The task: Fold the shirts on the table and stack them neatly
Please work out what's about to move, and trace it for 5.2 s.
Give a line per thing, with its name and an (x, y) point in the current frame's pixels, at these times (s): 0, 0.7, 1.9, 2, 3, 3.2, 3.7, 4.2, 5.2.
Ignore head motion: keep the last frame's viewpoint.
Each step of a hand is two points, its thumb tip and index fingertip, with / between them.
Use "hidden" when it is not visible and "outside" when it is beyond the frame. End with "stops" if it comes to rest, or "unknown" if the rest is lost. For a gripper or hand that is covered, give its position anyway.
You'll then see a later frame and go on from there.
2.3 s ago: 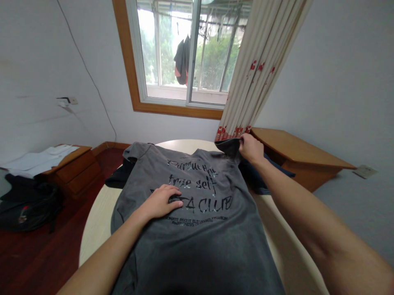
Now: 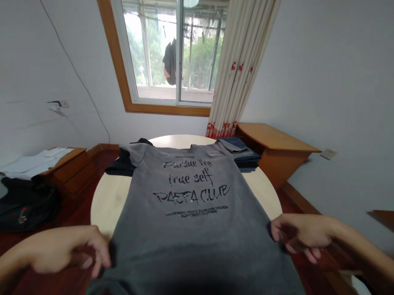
gray printed T-shirt: (195, 202) (195, 202) (190, 210) (191, 211) (192, 206) (190, 209) (190, 205) (189, 211) (191, 207)
right hand: (286, 249)/(274, 238) (203, 168)/(205, 162) (189, 162)/(190, 158) (189, 162)/(190, 158) (189, 161)/(190, 158) (190, 161)/(191, 158) (192, 159)/(192, 155) (192, 160)/(193, 158) (192, 161)/(194, 155)

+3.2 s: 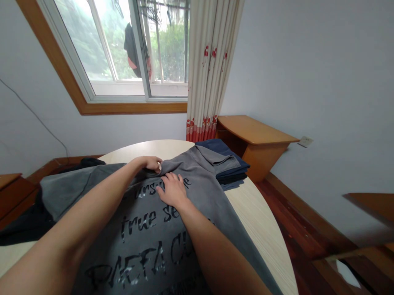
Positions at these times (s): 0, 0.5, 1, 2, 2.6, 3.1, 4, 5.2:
left hand: (159, 171)/(161, 168) (163, 156)/(163, 152) (145, 160)/(143, 161) (170, 170)/(173, 164) (182, 157)/(178, 159) (181, 160)/(180, 155) (157, 165)/(153, 158) (153, 168)/(151, 162)
right hand: (157, 187)/(159, 180) (160, 183)/(161, 176) (161, 184)/(163, 179) (161, 185)/(164, 173) stops

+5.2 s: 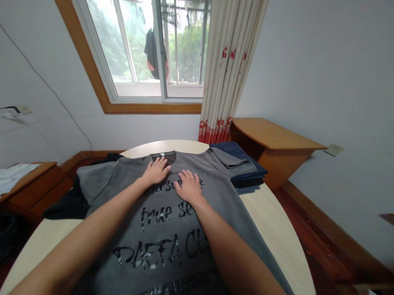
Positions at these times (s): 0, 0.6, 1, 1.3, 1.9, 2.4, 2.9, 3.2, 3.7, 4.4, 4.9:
gray printed T-shirt: (177, 254) (182, 251) (184, 252) (184, 254) (187, 250) (190, 249) (188, 250) (189, 249) (185, 252) (186, 251) (186, 255)
left hand: (169, 167)/(167, 160) (168, 181)/(165, 172) (164, 181)/(162, 172) (164, 181)/(162, 172) (162, 180)/(162, 173) (161, 176)/(163, 174) (160, 174)/(162, 176) (160, 174)/(162, 177) (157, 175)/(160, 179) (169, 183)/(173, 181) (169, 183)/(173, 182)
right hand: (175, 182)/(178, 173) (184, 179)/(189, 171) (191, 177)/(196, 170) (191, 178)/(196, 170) (211, 164)/(215, 163) (225, 154)/(222, 151) (188, 151)/(193, 149) (189, 170)/(195, 165) (186, 179)/(189, 180) (194, 164)/(200, 158) (193, 162)/(200, 156)

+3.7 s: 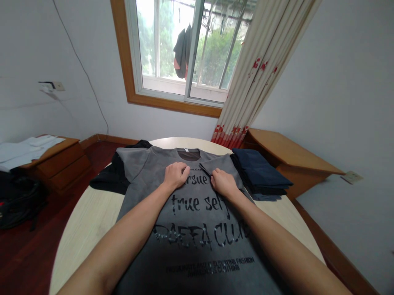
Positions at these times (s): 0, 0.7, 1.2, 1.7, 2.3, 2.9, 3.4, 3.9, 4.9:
gray printed T-shirt: (206, 243) (205, 242) (204, 245) (206, 242) (201, 240) (202, 236) (198, 237) stops
left hand: (189, 167)/(188, 172) (197, 177)/(198, 176) (197, 177)/(198, 177) (197, 176)/(198, 176) (190, 176)/(191, 175) (134, 155)/(131, 158) (133, 148)/(132, 151) (141, 149)/(135, 136) (154, 164)/(143, 169)
right hand: (212, 176)/(213, 178) (216, 164)/(222, 159) (215, 162)/(221, 158) (211, 173)/(216, 167) (200, 185)/(203, 176) (202, 188)/(202, 179) unknown

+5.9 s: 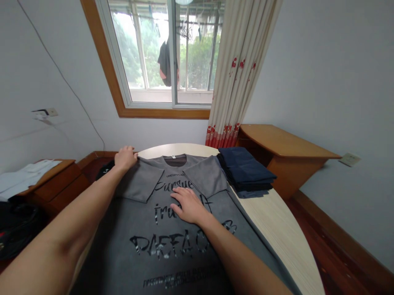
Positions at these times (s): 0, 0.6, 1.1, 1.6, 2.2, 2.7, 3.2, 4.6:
gray printed T-shirt: (186, 249) (186, 245) (187, 242) (191, 243) (193, 246) (194, 250) (193, 252) (190, 242)
left hand: (139, 154)/(136, 150) (152, 180)/(151, 171) (152, 180)/(151, 173) (151, 180)/(151, 174) (151, 180)/(151, 175) (151, 180)/(151, 175) (151, 180)/(151, 175) (123, 190)/(117, 185)
right hand: (171, 206)/(169, 196) (181, 204)/(180, 193) (216, 193)/(212, 185) (229, 186)/(227, 187) (215, 165)/(217, 164) (213, 156)/(215, 153) (208, 160)/(209, 158) (187, 200)/(189, 190)

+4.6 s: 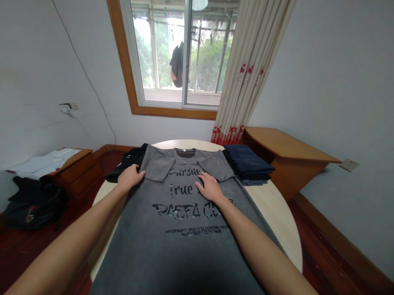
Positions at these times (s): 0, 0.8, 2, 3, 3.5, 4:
gray printed T-shirt: (197, 217) (194, 218) hidden (194, 227) (192, 223) (187, 201)
left hand: (145, 171)/(138, 167) (178, 172)/(176, 170) unknown
right hand: (196, 183)/(198, 176) (197, 184)/(197, 177) (197, 182)/(197, 177) (197, 182)/(196, 176) (193, 179)/(193, 172) (211, 177)/(212, 172)

